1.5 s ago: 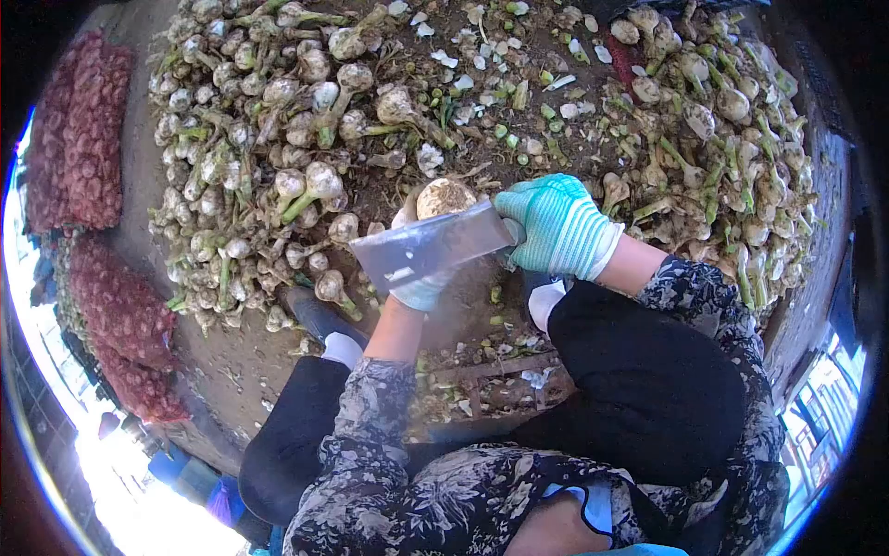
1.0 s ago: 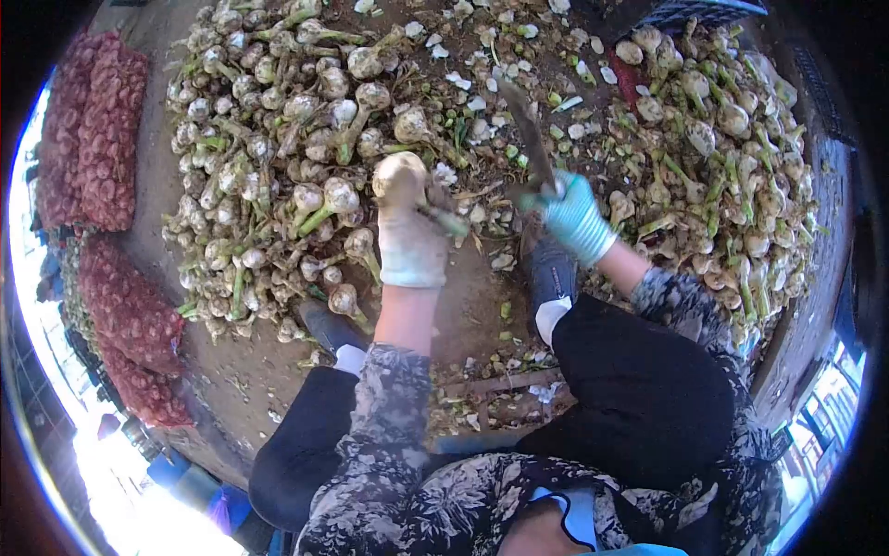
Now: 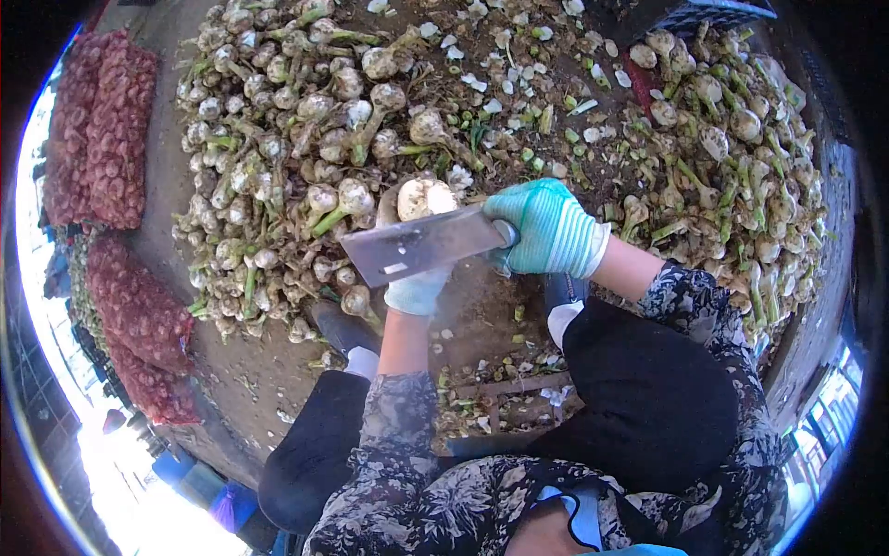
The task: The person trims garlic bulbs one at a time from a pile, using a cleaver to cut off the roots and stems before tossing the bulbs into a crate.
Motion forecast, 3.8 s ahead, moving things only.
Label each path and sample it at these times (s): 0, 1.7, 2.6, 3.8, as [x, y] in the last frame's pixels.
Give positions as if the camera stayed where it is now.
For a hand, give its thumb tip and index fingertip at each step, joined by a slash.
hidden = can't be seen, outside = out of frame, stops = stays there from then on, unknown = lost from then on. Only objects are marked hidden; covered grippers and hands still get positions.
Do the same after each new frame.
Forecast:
steel cleaver: [421, 243] hidden [447, 239] [483, 203]
garlic bulb with stem: [425, 200] [606, 145] hidden hidden
garlic bulb with stem: [426, 126] [426, 126] [454, 199] [388, 170]
left hand: [434, 216]/[408, 188] [493, 227]/[523, 199] [438, 207]/[438, 180] [362, 164]/[391, 148]
right hand: [501, 246]/[492, 219] [536, 234]/[538, 214] [516, 244]/[514, 220] [472, 230]/[482, 220]

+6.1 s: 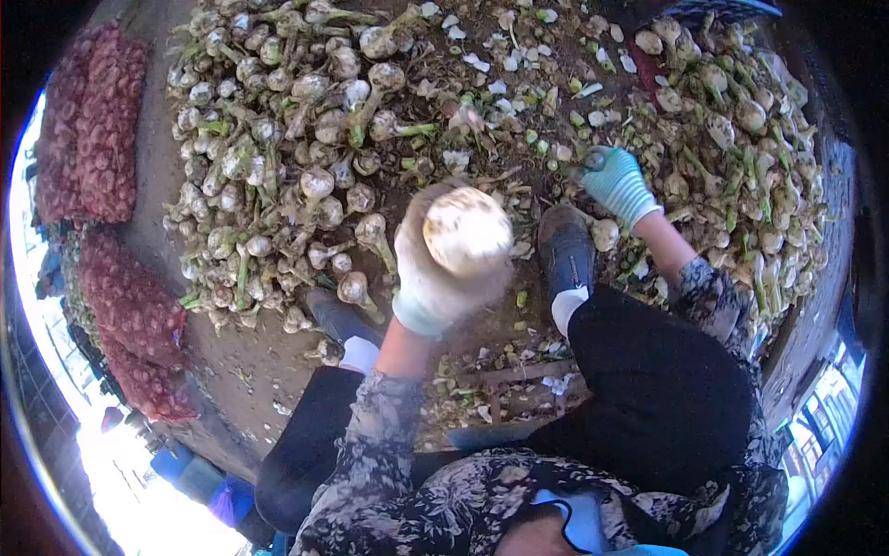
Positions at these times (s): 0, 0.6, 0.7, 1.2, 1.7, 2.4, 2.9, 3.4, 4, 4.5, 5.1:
steel cleaver: [583, 150] [474, 175] [501, 176] [515, 153] [460, 232] [544, 123] [522, 198] [500, 182] [522, 163] [451, 219] [462, 240]
garlic bulb with green stem: [467, 229] [366, 160] [355, 151] hidden hidden hidden hidden hidden hidden hidden hidden
small garlic bulb: hidden hidden hidden [376, 164] [439, 197] [442, 172] [430, 191] [419, 200] hidden hidden hidden
garlic bulb with green stem: [382, 125] [382, 125] [382, 125] [382, 125] [382, 125] [382, 125] [382, 125] [382, 125] [384, 116] [436, 183] [462, 208]
left hand: [504, 254]/[459, 187] [342, 162]/[368, 146] [328, 158]/[373, 130] [358, 152]/[374, 154] [454, 225]/[427, 184] [441, 174]/[444, 156] [415, 176]/[425, 163] [454, 189]/[454, 170] [404, 117]/[382, 147] [425, 189]/[433, 172] [491, 239]/[467, 197]
right hand: [573, 175]/[584, 174] [466, 213]/[473, 207] [499, 220]/[498, 224] [512, 205]/[522, 200] [527, 244]/[527, 214] [544, 181]/[556, 172] [497, 235]/[504, 218] [522, 233]/[529, 231] [526, 217]/[536, 205] [517, 239]/[521, 212] [531, 247]/[526, 220]

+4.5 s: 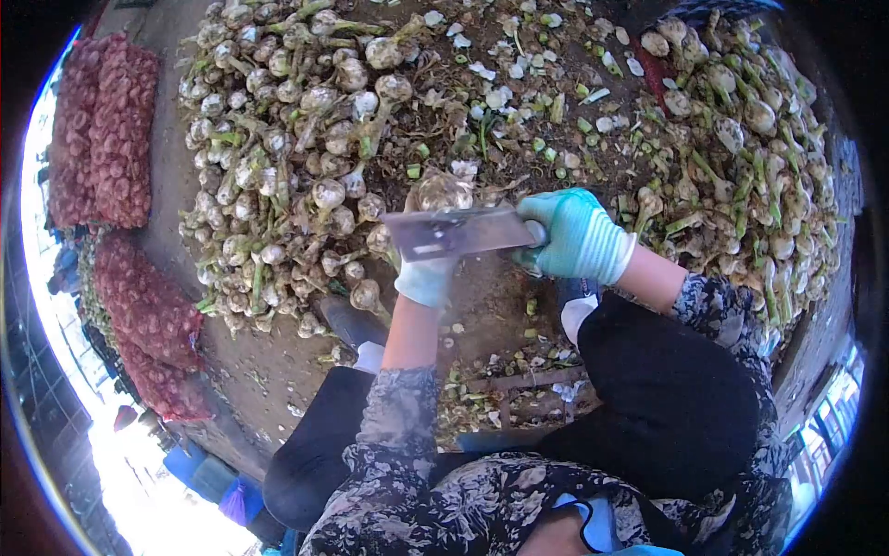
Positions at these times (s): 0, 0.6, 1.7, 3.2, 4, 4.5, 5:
steel cleaver: [456, 232] [467, 252] [503, 175] [461, 299] [457, 290] [479, 242] [589, 146]
garlic bulb with green stem: [442, 196] [465, 222] [732, 163] hidden hidden hidden hidden
large dirty garlic bulb: [340, 136] [340, 136] [340, 136] [460, 256] [454, 246] [452, 228] [432, 205]
left hand: [431, 202]/[439, 184] [493, 252]/[471, 210] [571, 183]/[532, 120] [409, 248]/[457, 237] [413, 234]/[467, 233] [487, 260]/[469, 218] [390, 194]/[427, 181]
right hand: [520, 252]/[524, 224] [535, 258]/[531, 232] [512, 230]/[520, 230] [535, 276]/[530, 252] [539, 273]/[533, 249] [545, 244]/[535, 219] [566, 165]/[585, 159]

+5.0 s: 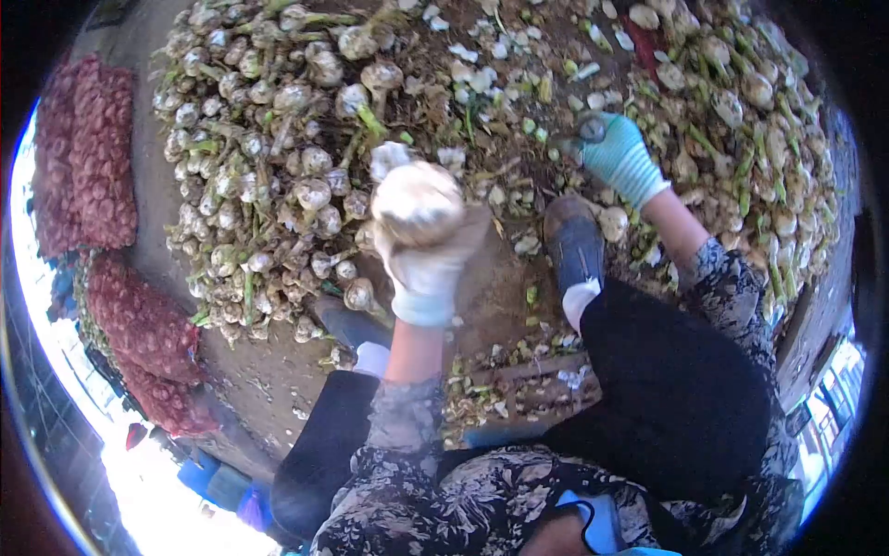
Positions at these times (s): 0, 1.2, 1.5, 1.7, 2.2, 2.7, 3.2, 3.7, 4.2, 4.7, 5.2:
steel cleaver: [583, 125] [510, 148] [533, 146] [436, 229] [471, 233] [545, 99] [499, 161] [519, 127] [444, 225] [465, 224] [519, 92]
garlic bulb with green stem: [313, 193] [302, 197] [345, 184] [425, 192] [449, 205] [393, 150] [590, 91] hidden hidden hidden hidden
garlic bulb with green stem: [315, 160] [315, 160] [315, 160] [315, 160] [315, 160] [315, 160] [315, 160] [331, 149] [438, 185] [444, 200] [392, 138]
left hand: [371, 193]/[411, 175] [321, 190]/[276, 220] [311, 178]/[326, 165] [423, 203]/[406, 169] [495, 233]/[442, 189] [384, 148]/[410, 135] [580, 191]/[533, 136] [347, 143]/[318, 155] [446, 190]/[431, 160] [485, 235]/[440, 179] [390, 144]/[396, 129]
right hand: [560, 146]/[580, 139] [510, 208]/[518, 200] [516, 198]/[527, 180] [511, 233]/[512, 204] [540, 231]/[533, 210] [529, 180]/[538, 181] [499, 227]/[497, 217] [519, 193]/[532, 187] [524, 227]/[520, 204] [536, 225]/[530, 200] [527, 170]/[542, 161]

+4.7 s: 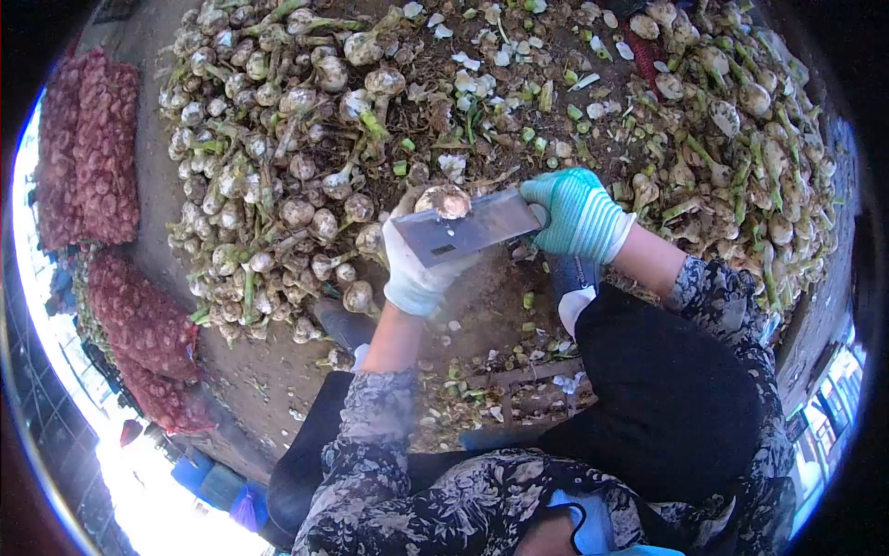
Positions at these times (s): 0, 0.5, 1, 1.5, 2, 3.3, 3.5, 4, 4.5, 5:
steel cleaver: [464, 229] [519, 102] [498, 188] [511, 145] [435, 235] [466, 155] [506, 165] [514, 158] [453, 245] [451, 262]
garlic bulb with green stem: [443, 206] [394, 144] [385, 158] hidden hidden hidden hidden hidden hidden hidden
white garlic bulb with green stem: [354, 104] [354, 104] [354, 104] [356, 104] [428, 195] [386, 166] [370, 172] hidden hidden hidden
garlic bulb with brown stem: [385, 82] [385, 82] [385, 82] [385, 82] [385, 82] [385, 82] [385, 82] [370, 85] [447, 205] [448, 224]
left hand: [483, 241]/[440, 185] [392, 150]/[399, 135] [363, 155]/[416, 114] [371, 115]/[349, 124] [447, 219]/[418, 184] [353, 162]/[380, 157] [343, 162]/[390, 133] [382, 99]/[356, 97] [461, 235]/[436, 198] [457, 241]/[447, 207]
right hand: [533, 231]/[527, 207] [525, 177]/[540, 169] [494, 238]/[495, 233] [512, 204]/[523, 199] [512, 240]/[511, 214] [461, 228]/[473, 219] [489, 217]/[501, 224] [515, 213]/[532, 211] [523, 252]/[524, 224] [534, 253]/[531, 229]

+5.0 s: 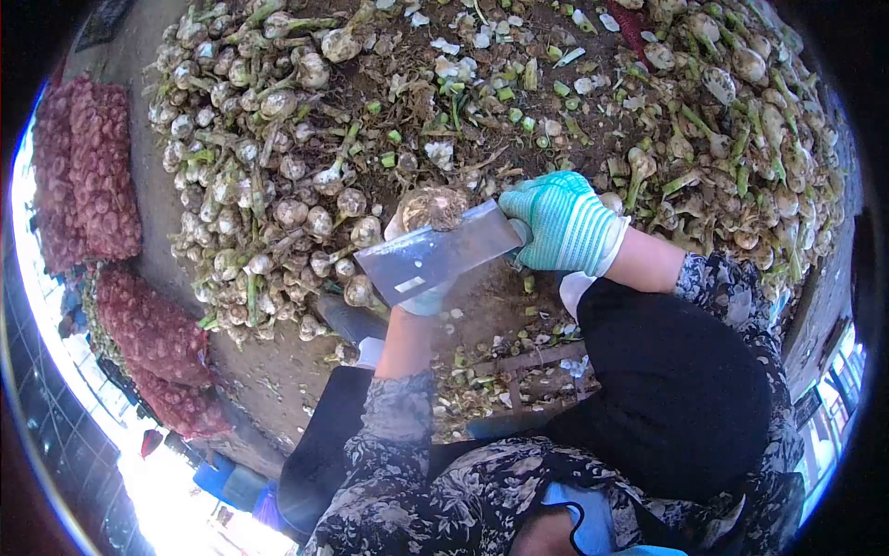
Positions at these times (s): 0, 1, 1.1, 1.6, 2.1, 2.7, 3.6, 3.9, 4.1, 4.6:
steel cleaver: [438, 252] [479, 169] [480, 165] [492, 129] [435, 220] [529, 99] [504, 146] [521, 166] [428, 236] [463, 190]
garlic bulb with brown stem: [433, 213] [599, 80] [800, 156] hidden hidden hidden hidden hidden hidden hidden
garlic bulb with thin green stem: [328, 181] [328, 181] [328, 181] [328, 166] [424, 190] [408, 180] hidden hidden hidden hidden
garlic bulb with stem: [365, 232] [365, 232] [365, 232] [365, 232] [365, 232] [365, 232] [361, 234] [388, 192] [416, 199] [431, 238]
left hand: [442, 230]/[430, 196] [504, 150]/[461, 112] [466, 146]/[431, 129] [341, 152]/[349, 142] [415, 201]/[429, 182] [406, 175]/[435, 173] [379, 223]/[347, 240] [373, 190]/[363, 181] [440, 212]/[396, 180] [459, 244]/[427, 204]
right hand: [522, 236]/[518, 212] [490, 219]/[495, 214] [504, 200]/[504, 196] [500, 197]/[518, 192] [512, 225]/[511, 198] [534, 160]/[556, 153] [514, 199]/[518, 196] [507, 209]/[517, 186] [504, 238]/[502, 209] [538, 209]/[535, 187]

